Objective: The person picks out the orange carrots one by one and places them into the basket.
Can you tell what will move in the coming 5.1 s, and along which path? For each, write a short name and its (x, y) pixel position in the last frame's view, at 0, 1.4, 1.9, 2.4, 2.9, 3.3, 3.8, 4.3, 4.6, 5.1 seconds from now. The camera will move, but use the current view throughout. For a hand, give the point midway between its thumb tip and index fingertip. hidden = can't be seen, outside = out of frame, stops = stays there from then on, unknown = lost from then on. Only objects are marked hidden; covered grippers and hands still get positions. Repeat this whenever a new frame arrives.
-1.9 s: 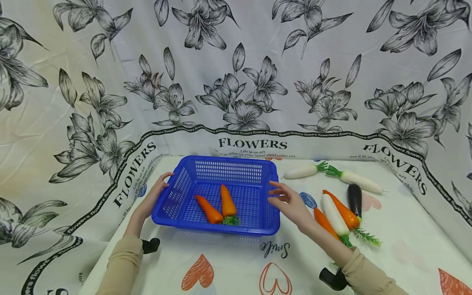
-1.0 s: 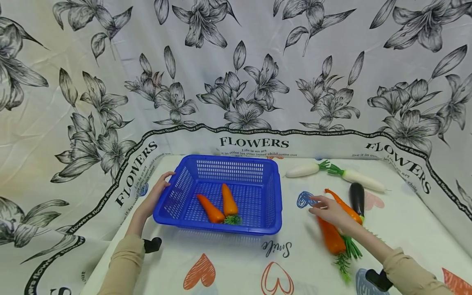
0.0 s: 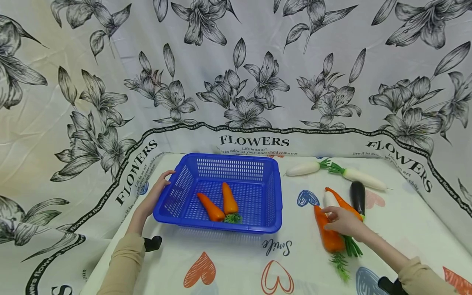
orange carrot with green leaves: (328, 231) (315, 226) (315, 227) (317, 225) (321, 218) (324, 212) (324, 207) (315, 202) (310, 199) (298, 197)
right hand: (320, 221) (306, 218) (306, 218) (308, 216) (313, 208) (317, 201) (319, 195) (311, 190) (306, 187) (295, 184)

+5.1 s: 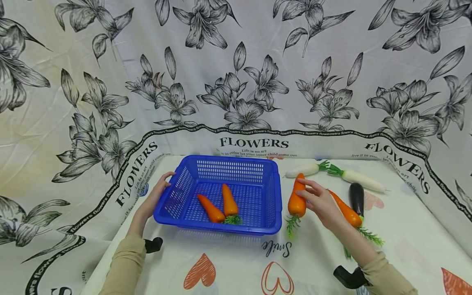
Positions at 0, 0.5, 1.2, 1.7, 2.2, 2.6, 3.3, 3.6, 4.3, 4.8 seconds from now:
orange carrot with green leaves: (298, 197) (287, 194) (271, 188) (262, 184) (255, 186) (248, 191) (242, 200) (242, 202) (243, 201) (236, 201)
right hand: (294, 185) (284, 183) (270, 178) (259, 176) (250, 178) (244, 184) (235, 194) (235, 196) (237, 199) (233, 204)

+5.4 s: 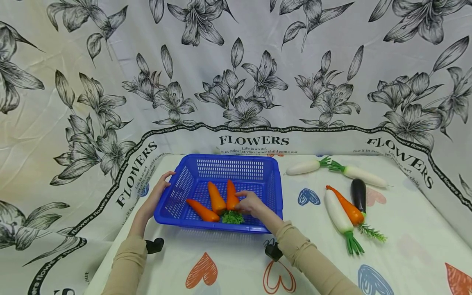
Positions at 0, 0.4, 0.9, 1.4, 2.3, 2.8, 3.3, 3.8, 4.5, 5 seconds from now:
right hand: (230, 204) (231, 204) (231, 203) (232, 200) (234, 196) (236, 193) (234, 189) (240, 195) (246, 202) (266, 198)

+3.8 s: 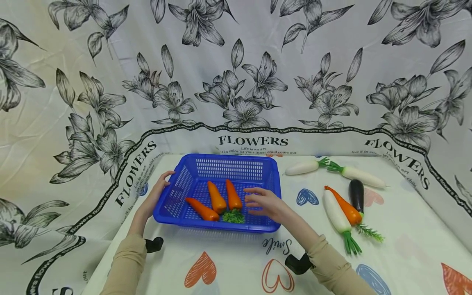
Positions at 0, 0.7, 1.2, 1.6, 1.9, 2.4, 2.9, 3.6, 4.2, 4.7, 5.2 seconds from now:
right hand: (240, 195) (246, 201) (266, 197) (288, 196) (310, 194) (336, 187) (342, 198) (336, 206) stops

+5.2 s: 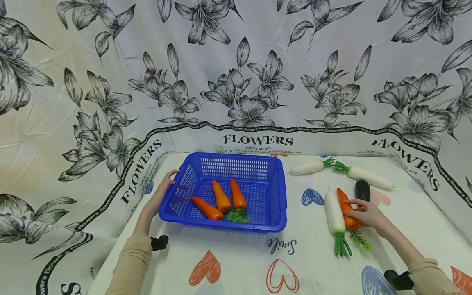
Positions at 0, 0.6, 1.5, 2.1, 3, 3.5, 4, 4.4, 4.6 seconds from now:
orange carrot with green leaves: (348, 211) (352, 208) (354, 200) (347, 191) (319, 187) (301, 183) (283, 179) (275, 176) (269, 175)
white radish with green leaves: (335, 213) (337, 213) (346, 215) stops
right hand: (342, 209) (347, 206) (347, 197) (341, 188) (317, 182) (299, 178) (282, 176) (273, 173) (266, 173)

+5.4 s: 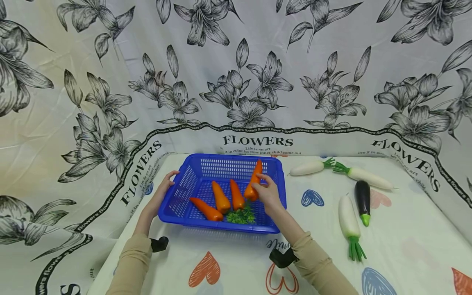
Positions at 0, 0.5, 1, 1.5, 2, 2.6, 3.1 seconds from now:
orange carrot with green leaves: (254, 184) (253, 193) (251, 198) (252, 200) stops
right hand: (249, 180) (247, 188) (246, 194) (244, 198) (243, 200) (244, 198) (249, 192)

